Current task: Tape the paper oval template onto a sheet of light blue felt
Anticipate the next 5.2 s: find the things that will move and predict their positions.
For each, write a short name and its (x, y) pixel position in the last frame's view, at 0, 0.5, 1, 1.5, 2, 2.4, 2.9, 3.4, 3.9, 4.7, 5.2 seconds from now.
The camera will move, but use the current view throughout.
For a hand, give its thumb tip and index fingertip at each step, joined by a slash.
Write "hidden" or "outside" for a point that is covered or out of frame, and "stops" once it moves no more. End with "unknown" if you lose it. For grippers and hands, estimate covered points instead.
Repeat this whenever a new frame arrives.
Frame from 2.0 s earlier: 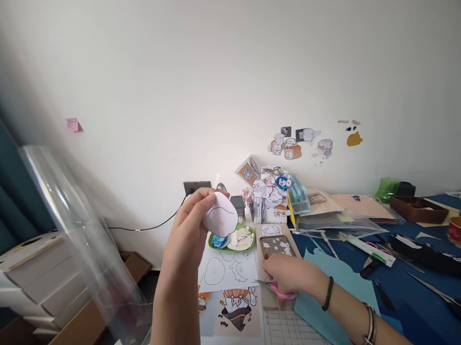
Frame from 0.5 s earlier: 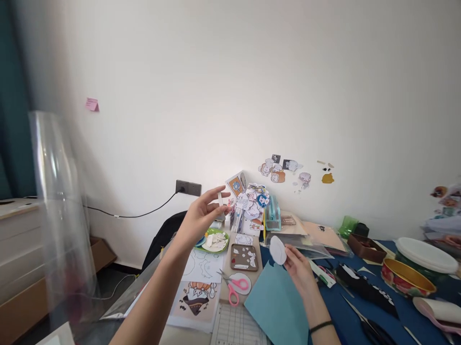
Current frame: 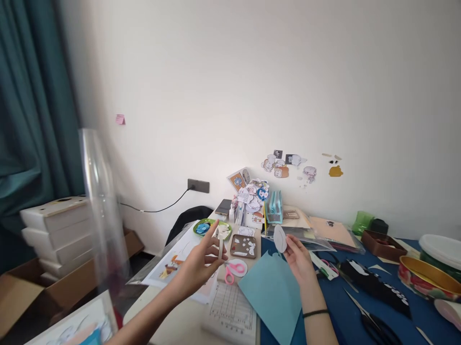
white paper oval template: (280, 239) (280, 242) (279, 243) (278, 244) (264, 246) (251, 242) (231, 239) (233, 246) (232, 248) (244, 244) (279, 226)
thin roll of double-sided tape: (220, 249) (198, 265) (159, 263) (181, 262) (194, 258) (194, 258) (194, 258) (194, 258) (194, 258) (194, 258) (194, 251)
left hand: (223, 255)/(219, 221) (201, 275)/(206, 244) (169, 277)/(174, 254) (183, 270)/(191, 245) (209, 267)/(214, 263) (228, 241)/(233, 247) (231, 242)/(230, 247) (232, 245)/(233, 252) (231, 245)/(232, 253) (225, 244)/(224, 253) (203, 252)/(203, 256)
right hand: (286, 239)/(288, 237) (287, 243)/(289, 239) (284, 243)/(287, 241) (282, 244)/(285, 242) (273, 242)/(275, 241) (258, 243)/(259, 240) (243, 240)/(240, 232) (235, 248)/(238, 257) (235, 245)/(236, 257) (248, 236)/(248, 246) (282, 223)/(283, 228)

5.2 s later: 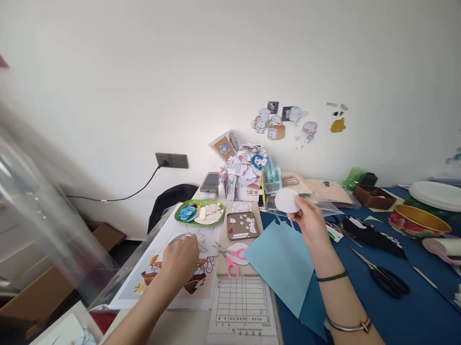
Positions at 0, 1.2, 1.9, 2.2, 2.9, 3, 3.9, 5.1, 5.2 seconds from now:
white paper oval template: (287, 200) (255, 217) (241, 232) (239, 236) (239, 237) (239, 238) (240, 238) (241, 235) (243, 235)
thin roll of double-sided tape: (180, 245) (331, 256) stops
left hand: (191, 246)/(193, 249) (242, 234)/(245, 233) (235, 230)/(238, 233) (237, 234)/(241, 235) (235, 235)/(240, 238) (235, 235)/(240, 238) (233, 229)/(235, 234) stops
right hand: (294, 196)/(292, 201) (267, 208)/(268, 217) (249, 227)/(249, 221) (242, 230)/(235, 229) (242, 231)/(235, 232) (242, 231)/(234, 231) (243, 228)/(247, 235) (248, 222)/(247, 227) (249, 220)/(248, 225)

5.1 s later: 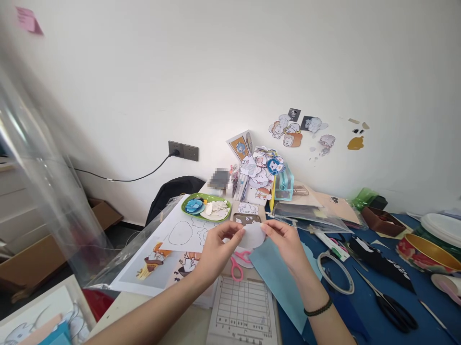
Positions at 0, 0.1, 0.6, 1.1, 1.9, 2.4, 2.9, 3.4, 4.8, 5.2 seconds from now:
white paper oval template: (253, 236) (255, 237) (253, 239) (249, 238) (248, 242) (247, 242) (248, 242) (247, 243) (259, 241) (263, 238)
left hand: (246, 228)/(247, 235) (247, 229)/(246, 235) (248, 230)/(247, 234) (249, 231)/(254, 234) (251, 233)/(255, 237) (251, 233)/(256, 233) (250, 233)/(256, 232) (250, 232)/(255, 233) (251, 235)/(251, 242) (255, 241)/(256, 247)
right hand: (262, 224)/(258, 229) (263, 223)/(259, 227) (264, 228)/(259, 228) (255, 230)/(250, 230) (254, 232)/(247, 230) (255, 232)/(247, 230) (256, 232)/(246, 227) (256, 233)/(245, 228) (258, 230)/(258, 234) (264, 225)/(260, 229)

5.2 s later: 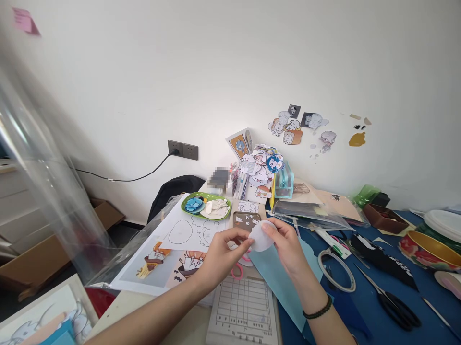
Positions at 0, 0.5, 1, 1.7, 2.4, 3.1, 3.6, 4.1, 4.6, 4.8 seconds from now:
white paper oval template: (261, 237) (262, 237) (263, 229) (260, 231) (243, 226) (242, 225) (241, 225) (212, 192) (207, 188) (238, 204)
white tape backing strip: hidden hidden hidden hidden hidden hidden hidden (283, 210) (220, 245) hidden
left hand: (254, 239)/(255, 245) (253, 237)/(252, 243) (251, 242)/(253, 243) (257, 244)/(255, 251) (252, 235)/(251, 245) (251, 236)/(249, 247) (250, 235)/(247, 247) (218, 205)/(220, 209) (214, 202)/(216, 206) (238, 220)/(239, 226)
right hand: (262, 223)/(259, 227) (261, 223)/(257, 227) (260, 227)/(258, 223) (260, 225)/(262, 220) (254, 231)/(245, 234) (255, 231)/(244, 233) (254, 234)/(245, 236) (283, 216)/(277, 214) (230, 249)/(219, 245) (251, 227)/(243, 226)

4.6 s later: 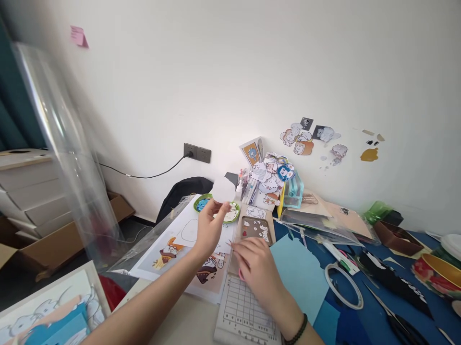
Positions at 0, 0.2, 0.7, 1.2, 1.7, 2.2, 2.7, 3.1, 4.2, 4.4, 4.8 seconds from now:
white paper oval template: (223, 191) (251, 208) (265, 229) (262, 224) (252, 225) (251, 221) (250, 221) (252, 221) (252, 209) (259, 217) (263, 224)
left hand: (229, 204)/(230, 208) (250, 223)/(251, 229) (260, 232)/(259, 239) (256, 228)/(254, 234) (258, 231)/(253, 234) (259, 232)/(254, 236) (258, 232)/(255, 236) (259, 232)/(255, 236) (248, 219)/(242, 223) (254, 227)/(249, 233) (258, 229)/(253, 235)
right hand: (240, 250)/(230, 245) (262, 231)/(254, 230) (274, 227)/(271, 232) (272, 233)/(268, 233) (259, 236)/(253, 234) (260, 236)/(253, 232) (261, 236)/(252, 233) (261, 239)/(253, 239) (257, 233)/(253, 233) (256, 232)/(252, 229) (257, 236)/(253, 236)

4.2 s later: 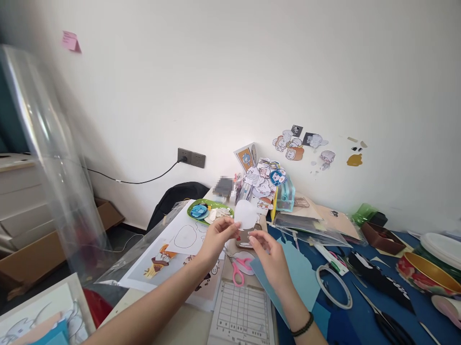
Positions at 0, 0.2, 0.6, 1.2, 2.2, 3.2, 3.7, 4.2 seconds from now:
white paper oval template: (246, 214) (253, 221) (256, 228) (258, 233) (269, 246) (246, 227) stops
left hand: (241, 223)/(236, 228) (248, 231)/(243, 237) (251, 233)/(247, 239) (252, 236)/(247, 241) (259, 249)/(256, 258) (250, 235)/(249, 246) stops
right hand: (251, 237)/(247, 237) (250, 236)/(246, 233) (250, 240)/(247, 240) (258, 235)/(254, 231) (275, 227)/(271, 234) (255, 241)/(249, 245) stops

